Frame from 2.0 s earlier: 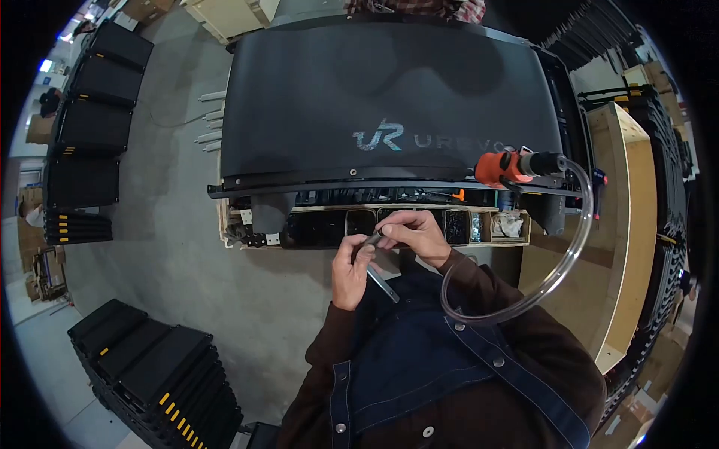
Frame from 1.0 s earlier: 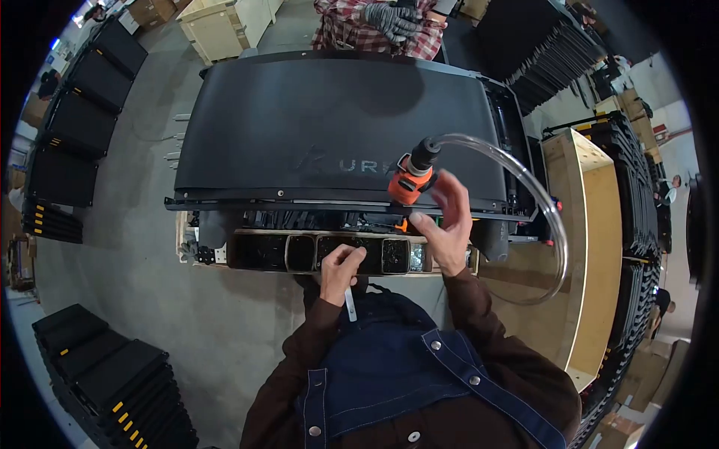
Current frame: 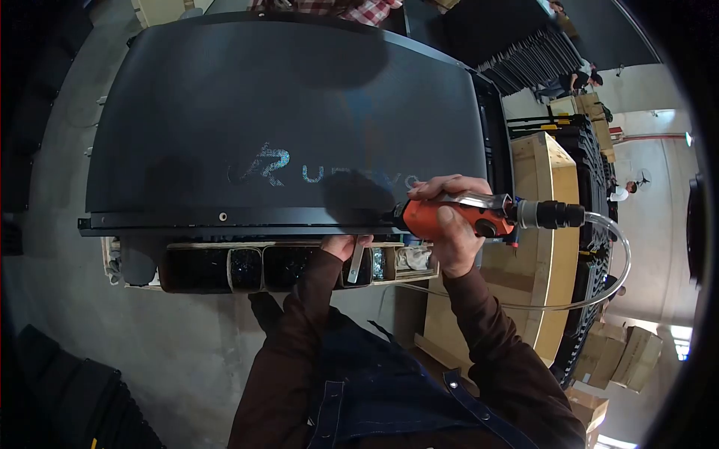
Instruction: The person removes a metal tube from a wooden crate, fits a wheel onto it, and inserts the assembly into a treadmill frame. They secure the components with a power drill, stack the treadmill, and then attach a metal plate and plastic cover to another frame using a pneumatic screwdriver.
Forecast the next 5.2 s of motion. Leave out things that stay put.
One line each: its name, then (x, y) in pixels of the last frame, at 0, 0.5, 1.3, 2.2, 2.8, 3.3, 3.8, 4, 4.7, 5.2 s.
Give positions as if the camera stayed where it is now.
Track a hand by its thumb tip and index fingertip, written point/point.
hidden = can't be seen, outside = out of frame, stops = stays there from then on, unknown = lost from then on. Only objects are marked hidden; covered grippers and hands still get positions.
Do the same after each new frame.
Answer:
orange pneumatic screwdriver: (452, 218) (444, 212) (439, 216) (428, 230) (498, 235) (482, 317) (484, 327) (487, 316) (521, 273) (513, 266)
flat metal wrench: (356, 258) (361, 256) (365, 252) (199, 281) (190, 277) stops
handful of small black screws: hidden hidden hidden hidden (292, 262) (294, 268) (299, 276) (317, 284) (447, 283) (486, 261)
left hand: (361, 223)/(366, 220) (358, 222)/(355, 216) (363, 223)/(362, 214) (219, 265)/(219, 258) (305, 281)/(302, 264) (296, 264)/(300, 262) (294, 262)/(309, 269) (310, 268)/(328, 275) (447, 271)/(452, 275) (490, 262)/(486, 257)
right hand: (439, 213)/(450, 183) (439, 211)/(449, 179) (435, 226)/(440, 176) (401, 215)/(421, 181) (529, 227)/(525, 211) (496, 307)/(500, 294) (499, 318)/(503, 303) (502, 310)/(505, 295) (538, 264)/(537, 251) (527, 253)/(522, 250)

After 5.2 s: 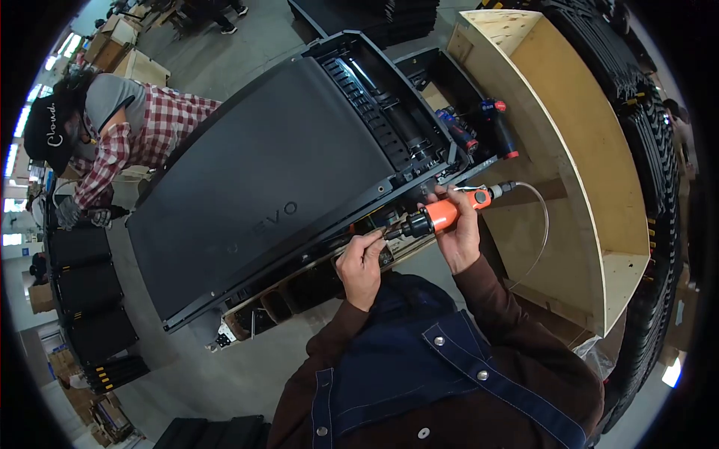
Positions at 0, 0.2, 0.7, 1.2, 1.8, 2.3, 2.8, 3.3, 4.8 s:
orange pneumatic screwdriver: (449, 211) (456, 189) (374, 178) (350, 196) (358, 204) (341, 236) (215, 299) (170, 323) (167, 327)
handful of small black screws: (376, 238) (387, 215) (389, 226) (351, 257) (319, 273) (295, 282) (228, 309) (209, 312) (215, 346)
left hand: (380, 237)/(378, 232) (378, 207)/(391, 206) (380, 217)/(391, 224) (354, 253)/(366, 254) (312, 271)/(322, 263) (292, 283)/(297, 275) (220, 307)/(226, 299) (203, 305)/(208, 315) (209, 343)/(213, 341)
right hand: (452, 190)/(451, 187) (454, 176)/(459, 162) (352, 204)/(345, 181) (334, 216)/(326, 197) (343, 198)/(346, 168) (335, 218)/(336, 208) (206, 296)/(205, 275) (171, 326)/(162, 314) (171, 336)/(164, 328)

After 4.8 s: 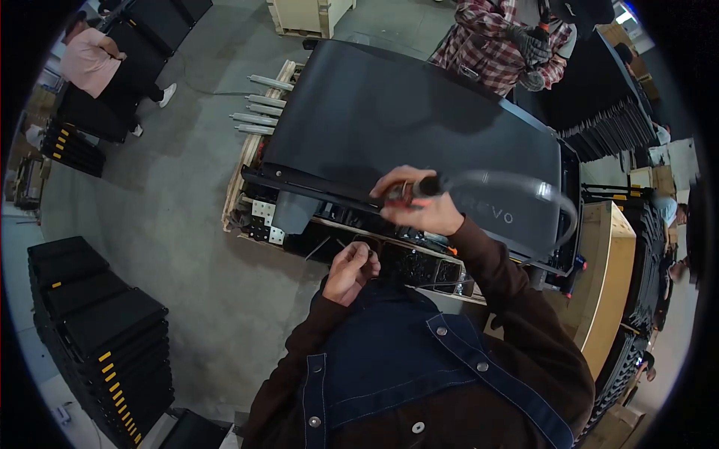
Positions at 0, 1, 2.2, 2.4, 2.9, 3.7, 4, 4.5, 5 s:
orange pneumatic screwdriver: (404, 193) (356, 183) (238, 143) (235, 146) (233, 145) (405, 263) (481, 339) (521, 317) (514, 289)
handful of small black screws: (365, 256) (288, 209) (298, 195) (301, 204) (298, 226) (337, 271) (371, 271) hidden hidden
left hand: (363, 247)/(368, 249) (288, 208)/(288, 206) (299, 187)/(310, 187) (303, 199)/(314, 194) (300, 224)/(312, 230) (340, 262)/(346, 261) (371, 269)/(375, 265) (387, 259)/(383, 257) (389, 333)/(381, 326)
right hand: (386, 206)/(384, 186) (363, 168)/(367, 164) (236, 158)/(238, 138) (234, 163)/(234, 143) (228, 161)/(228, 134) (383, 271)/(399, 254) (470, 333)/(477, 331) (514, 316)/(515, 313) (506, 294)/(508, 288)

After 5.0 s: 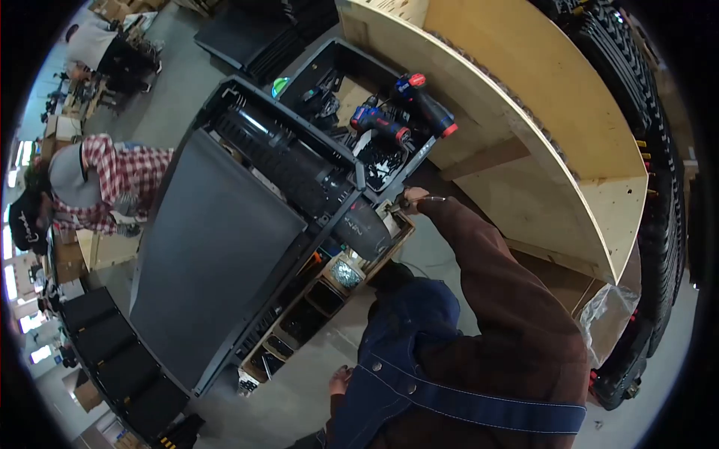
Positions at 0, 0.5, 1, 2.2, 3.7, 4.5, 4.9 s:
orange pneumatic screwdriver: (401, 203) (424, 205) hidden hidden hidden hidden hidden
metal roller tube with black wheel: hidden hidden hidden (556, 174) (512, 210) (391, 214) (393, 231)
left hand: (349, 368)/(344, 365) (408, 258)/(410, 245) (554, 120)/(554, 112) (561, 164)/(561, 156) (507, 232)/(498, 234) (402, 208)/(404, 201) (393, 225)/(395, 216)
right hand: (404, 214)/(402, 202) (450, 209)/(446, 205) (554, 135)/(554, 138) (545, 185)/(548, 192) (642, 241)/(636, 234) (336, 123)/(334, 121) (319, 105)/(312, 99)

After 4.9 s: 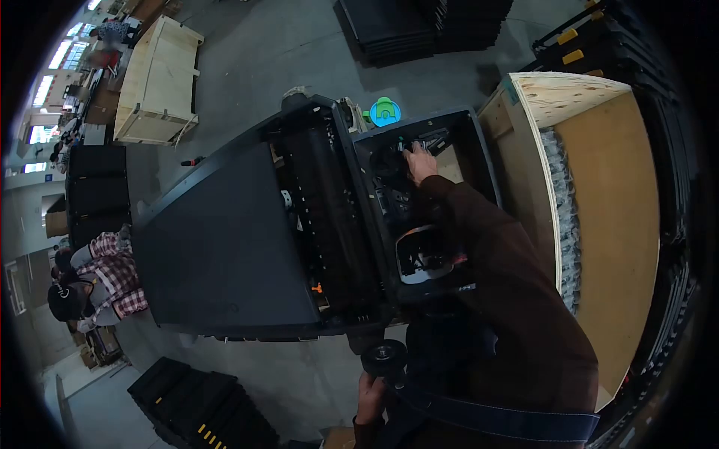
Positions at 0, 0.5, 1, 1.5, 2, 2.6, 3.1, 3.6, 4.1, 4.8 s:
metal roller tube with black wheel: (379, 375) (398, 355) (390, 364) (357, 389) (212, 162) (205, 139) (231, 214) (316, 364) (345, 365) (348, 349)
black drive belt with green mark: (392, 163) (413, 272) (376, 398) (367, 372) (306, 97) (259, 78) (234, 218) (233, 228) (281, 214) (284, 198)
left hand: (382, 373)/(390, 361) (406, 354)/(406, 331) (403, 371)/(391, 336) (355, 380)/(354, 345) (257, 151)/(244, 139) (235, 168)/(223, 165) (261, 332)/(251, 330) (325, 363)/(323, 362) (355, 363)/(351, 364) (352, 354)/(343, 353)
right hand: (409, 167)/(406, 154) (425, 259)/(423, 264) (392, 389)/(397, 379) (385, 375)/(393, 349) (289, 99)/(305, 85) (236, 76)/(262, 76) (201, 229)/(234, 214) (224, 233)/(250, 209) (285, 206)/(313, 202) (297, 191)/(313, 188)

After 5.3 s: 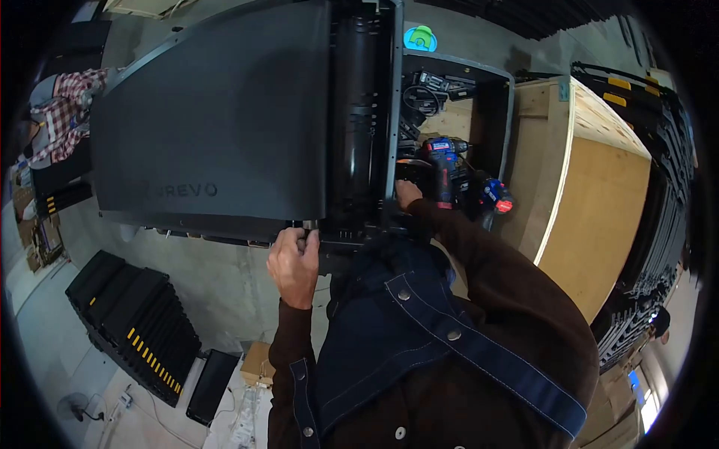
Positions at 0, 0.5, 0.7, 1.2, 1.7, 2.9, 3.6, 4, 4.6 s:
black bolt: hidden hidden hidden (394, 231) (401, 253) (305, 305) (318, 295) (336, 245) (320, 240)
small metal washer: hidden hidden hidden hidden hidden (296, 299) (314, 296) hidden hidden
left hand: (312, 236)/(302, 234) (289, 241)/(288, 239) (300, 233)/(298, 235) (297, 236)/(294, 236) (297, 234)/(294, 231) (295, 299)/(296, 293) (308, 294)/(309, 288) (299, 252)/(312, 244) (300, 235)/(311, 229)
right hand: (391, 196)/(393, 191) (418, 189)/(417, 188) (421, 193)/(415, 190) (400, 242)/(400, 220) (411, 258)/(409, 248) (312, 315)/(311, 307) (323, 306)/(324, 298) (341, 256)/(345, 251) (329, 253)/(327, 246)

